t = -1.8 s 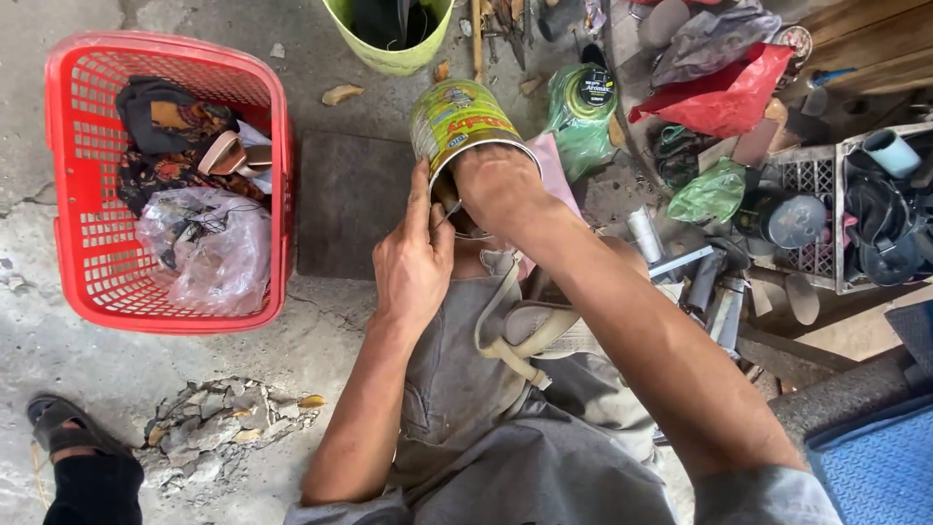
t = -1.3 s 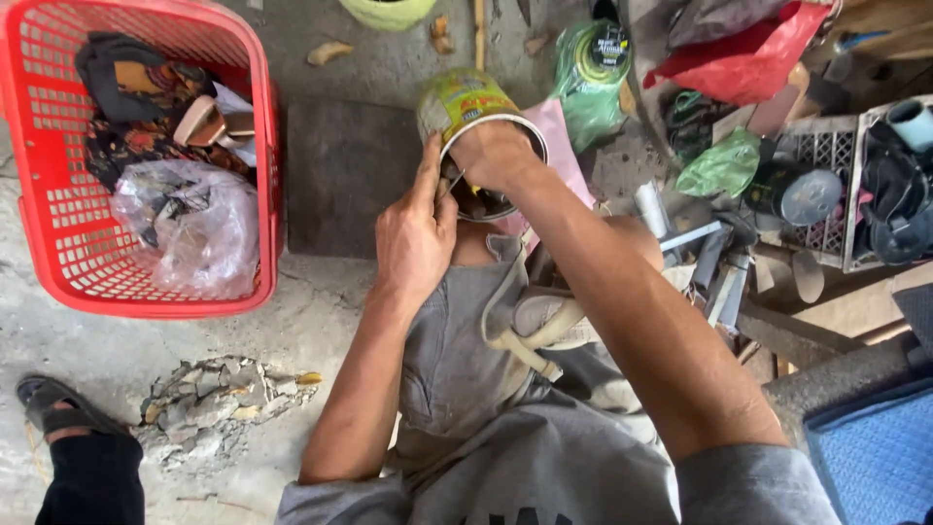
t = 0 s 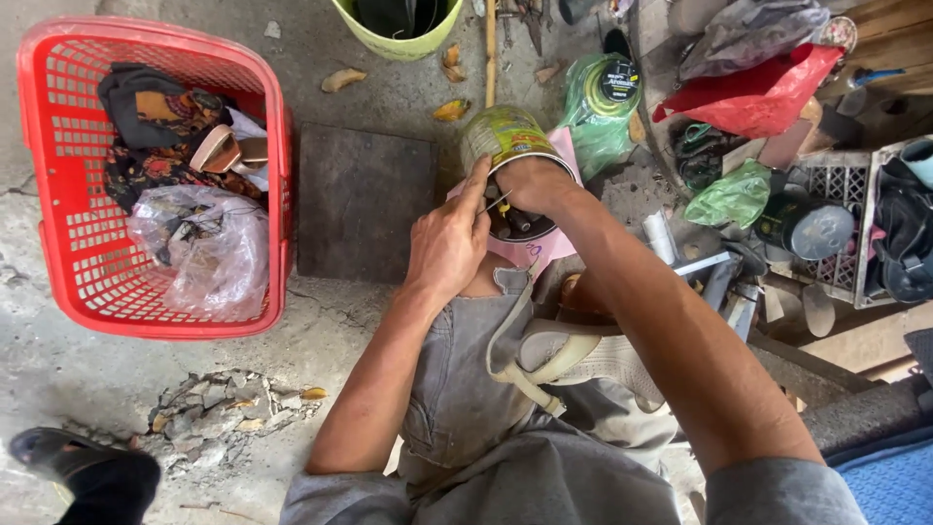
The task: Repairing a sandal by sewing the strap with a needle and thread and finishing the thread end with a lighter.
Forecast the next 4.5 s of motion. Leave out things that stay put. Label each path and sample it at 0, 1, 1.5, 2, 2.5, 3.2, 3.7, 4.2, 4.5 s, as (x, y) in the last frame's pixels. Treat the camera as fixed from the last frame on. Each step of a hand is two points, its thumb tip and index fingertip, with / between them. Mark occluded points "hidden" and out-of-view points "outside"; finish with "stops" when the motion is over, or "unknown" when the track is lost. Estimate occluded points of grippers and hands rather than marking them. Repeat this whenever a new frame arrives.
yellow-green tin can of tools: (513, 163) (507, 120) (450, 103) (446, 125) stops
purple lighter: hidden (554, 164) (638, 259) (614, 335) (567, 369) (608, 401) (625, 427) (627, 424) (649, 435)
beige wedge sandal: (576, 354) (576, 354) (576, 354) (576, 354) (613, 376) (602, 353) (604, 360) (618, 360) (622, 362)
wooden-handled sewing awl: (491, 206) hidden hidden hidden (514, 384) hidden hidden hidden hidden
left hand: (483, 213)/(490, 156) (461, 150)/(449, 104) (439, 120)/(433, 115) (601, 361)/(618, 333) (567, 373)/(573, 351) (619, 422)/(624, 386) (638, 439)/(652, 414) (649, 438)/(658, 416) (655, 449)/(661, 414)
right hand: (497, 185)/(507, 187) (560, 218)/(559, 177) (661, 282)/(680, 259) (730, 381)/(759, 342) (678, 412)/(694, 376) (679, 402)/(686, 382) (692, 405)/(687, 398) (683, 448)/(685, 448) (688, 463)/(687, 456)

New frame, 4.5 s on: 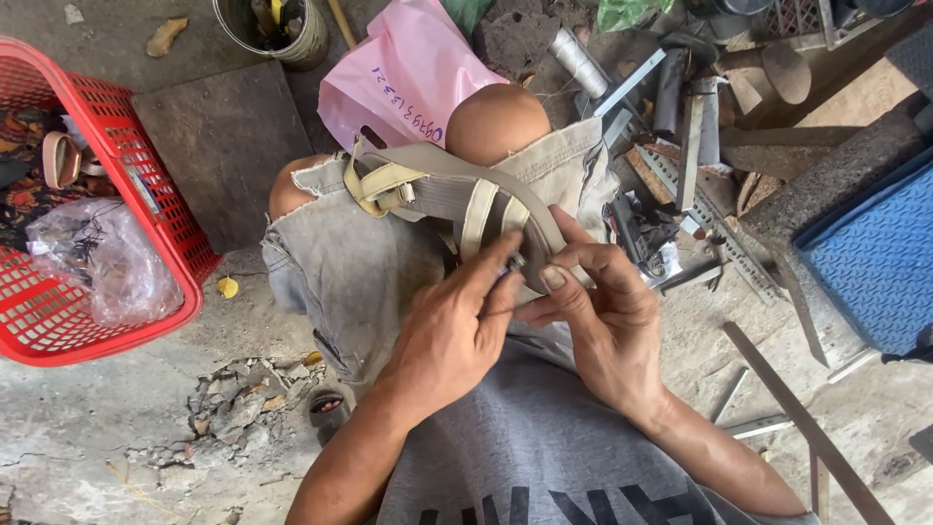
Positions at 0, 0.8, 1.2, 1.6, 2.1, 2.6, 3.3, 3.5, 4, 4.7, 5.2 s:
purple lighter: (510, 264) (491, 257) (515, 249) (515, 251) (510, 247) (482, 237) (480, 212) (480, 215) (506, 287) (414, 236) (453, 200)
beige wedge sandal: (455, 197) (459, 190) (454, 187) (454, 187) (459, 189) (465, 183) (464, 186) (464, 184) (520, 130) (543, 141) (541, 139)
wooden-handled sewing awl: hidden hidden hidden hidden hidden hidden (443, 223) (447, 226) hidden hidden (412, 198)
white thread: hidden (526, 282) (526, 270) (527, 272) (550, 245) (569, 222) hidden hidden hidden hidden (478, 217)
left hand: (515, 276)/(523, 238) (515, 242)/(502, 283) (499, 239)/(497, 277) (503, 237)/(508, 274) (494, 223)/(525, 259) (522, 240)/(512, 235) (509, 226)/(508, 226) (512, 230)/(508, 235) (553, 284)/(548, 226) (458, 235)/(442, 201) (441, 180)/(470, 215)
right hand: (551, 276)/(551, 270) (535, 306)/(530, 288) (533, 305)/(529, 289) (534, 303)/(531, 290) (608, 249)/(598, 257) (589, 234)/(583, 246) (537, 240)/(548, 209) (538, 241)/(550, 218) (595, 263)/(608, 210) (528, 257)/(510, 250) (490, 230)/(474, 227)

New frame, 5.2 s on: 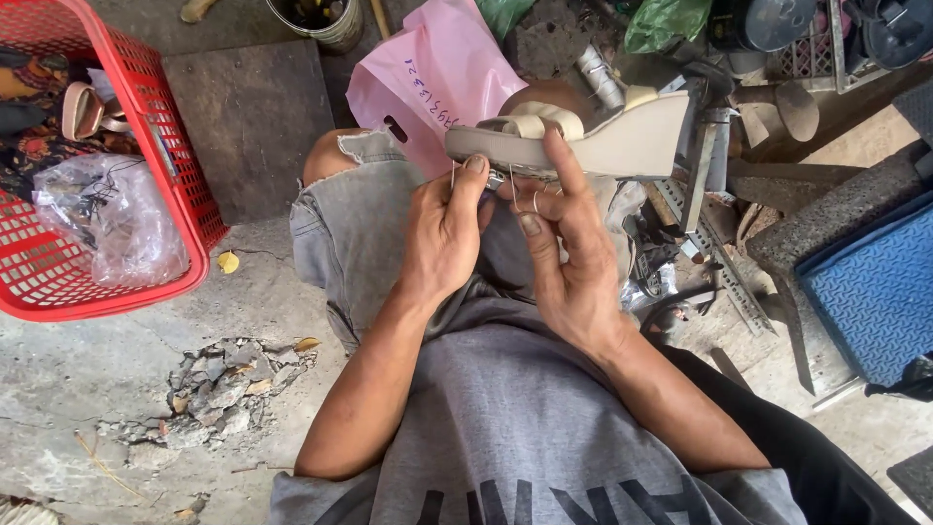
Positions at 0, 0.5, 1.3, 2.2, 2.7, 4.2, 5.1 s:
purple lighter: (491, 184) (503, 190) (477, 194) (430, 189) (404, 202) (268, 142) (277, 141)
beige wedge sandal: (576, 139) (588, 145) (584, 143) (573, 138) (574, 151) (621, 220) (646, 191)
wooden-handled sewing awl: (452, 178) (463, 182) (435, 191) hidden hidden (259, 142) (518, 173)
white thread: (522, 198) (528, 208) (527, 213) (660, 204) (627, 206) hidden hidden
left hand: (485, 162)/(504, 201) (492, 167)/(503, 221) (460, 157)/(503, 197) (485, 194)/(464, 165) (449, 194)/(436, 152) (280, 143)/(266, 143) (492, 212)/(514, 173)
right hand: (532, 212)/(518, 207) (534, 221)/(520, 213) (539, 221)/(527, 212) (709, 192)/(664, 171) (699, 173)/(644, 218) (657, 279)/(685, 232) (719, 202)/(714, 167)

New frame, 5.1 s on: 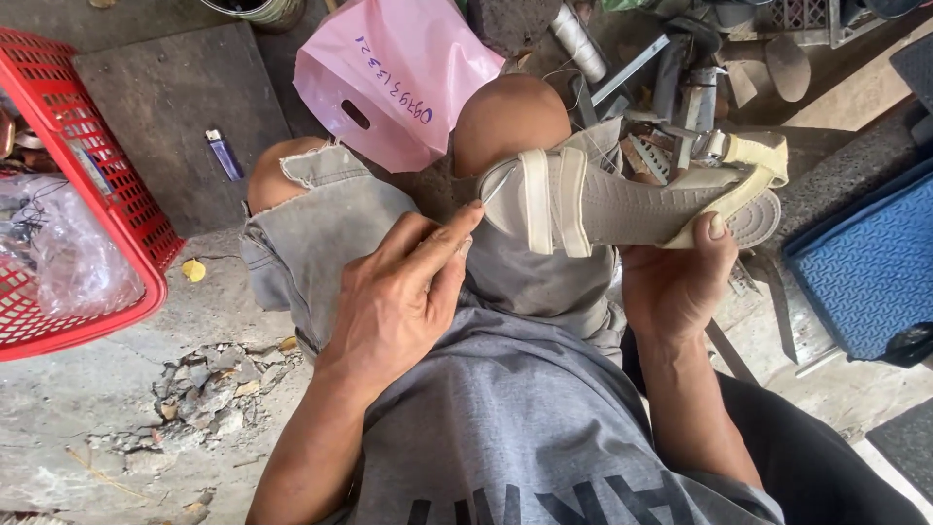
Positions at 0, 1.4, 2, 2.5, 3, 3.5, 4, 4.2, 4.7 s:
beige wedge sandal: (627, 201) (507, 315) (494, 319) (432, 335) stops
wooden-handled sewing awl: (484, 201) (462, 218) (472, 209) (394, 243) (303, 308) (303, 308) (303, 308) (303, 308) (390, 246)
white thread: hidden (559, 219) (546, 217) (563, 214) (590, 210) (494, 185) (472, 130) (451, 144) (464, 148)
left hand: (458, 247)/(478, 205) (429, 229)/(463, 211) (446, 220)/(472, 202) (379, 249)/(393, 219) (252, 223)/(284, 208) (308, 47)/(342, 24) (302, 57)/(333, 42) (385, 110)/(374, 91) (394, 256)/(402, 238)
right hand: (706, 221)/(700, 173) (525, 368)/(508, 364) (511, 356)/(497, 361) (560, 371)/(529, 334) unknown

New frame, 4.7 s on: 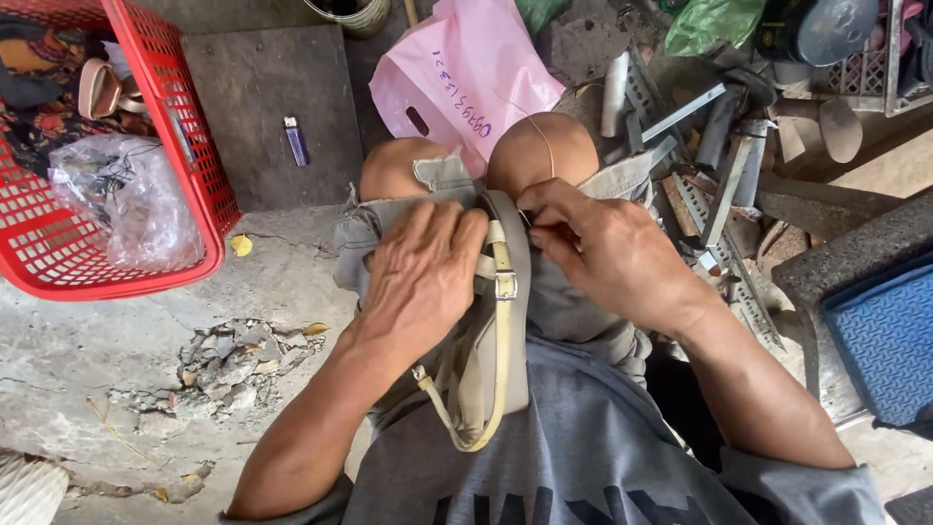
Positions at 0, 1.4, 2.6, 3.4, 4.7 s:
wooden-handled sewing awl: (474, 226) (396, 217) (150, 248) hidden (237, 384)
white thread: (547, 150) (575, 217) (387, 237) (412, 299) (406, 270)
left hand: (459, 243)/(470, 227) (419, 220)/(435, 210) (232, 210)/(252, 224) (323, 390)/(332, 374) (303, 325)/(319, 324)
right hand: (538, 237)/(522, 203) (725, 198)/(695, 193) (669, 290)/(640, 295) (548, 253)/(537, 213) (504, 358)/(498, 358)

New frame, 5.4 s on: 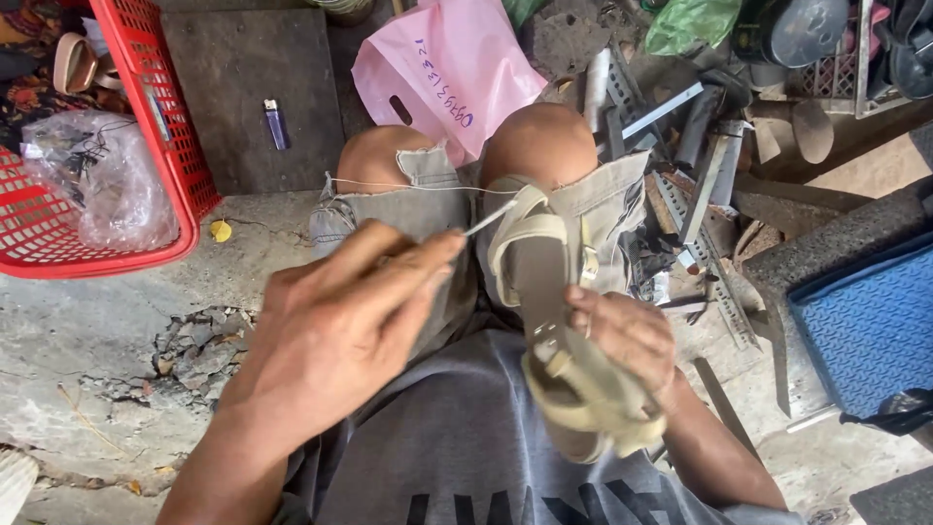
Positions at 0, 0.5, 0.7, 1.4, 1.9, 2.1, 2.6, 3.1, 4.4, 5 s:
beige wedge sandal: (554, 314) (549, 317) (549, 320) (585, 326) (552, 314) (508, 323) (523, 293) (504, 300) (451, 307) (470, 307)
wooden-handled sewing awl: (478, 226) (500, 245) (487, 229) (507, 211) (497, 214) (467, 233) (470, 209) (483, 205) (393, 253) (452, 235)
white thread: (423, 187) (424, 192) (423, 191) (424, 198) (421, 190) (546, 243) (546, 243) (546, 243) (546, 243) (584, 237)
left hand: (441, 282)/(456, 237) (475, 300)/(495, 250) (470, 278)/(481, 233) (481, 254)/(494, 215) (461, 262)/(485, 217) (424, 264)/(463, 229) (435, 224)/(471, 202) (441, 217)/(489, 199) (396, 255)/(402, 253) (449, 241)/(447, 232)
right hand: (576, 358)/(593, 337) (558, 328)/(567, 324) (561, 326)/(569, 320) (685, 360)/(599, 303) (550, 327)/(573, 322) (517, 353)/(493, 352) (514, 355)/(479, 325) (507, 358)/(463, 328) (582, 229)/(579, 186) (676, 246)/(655, 251)

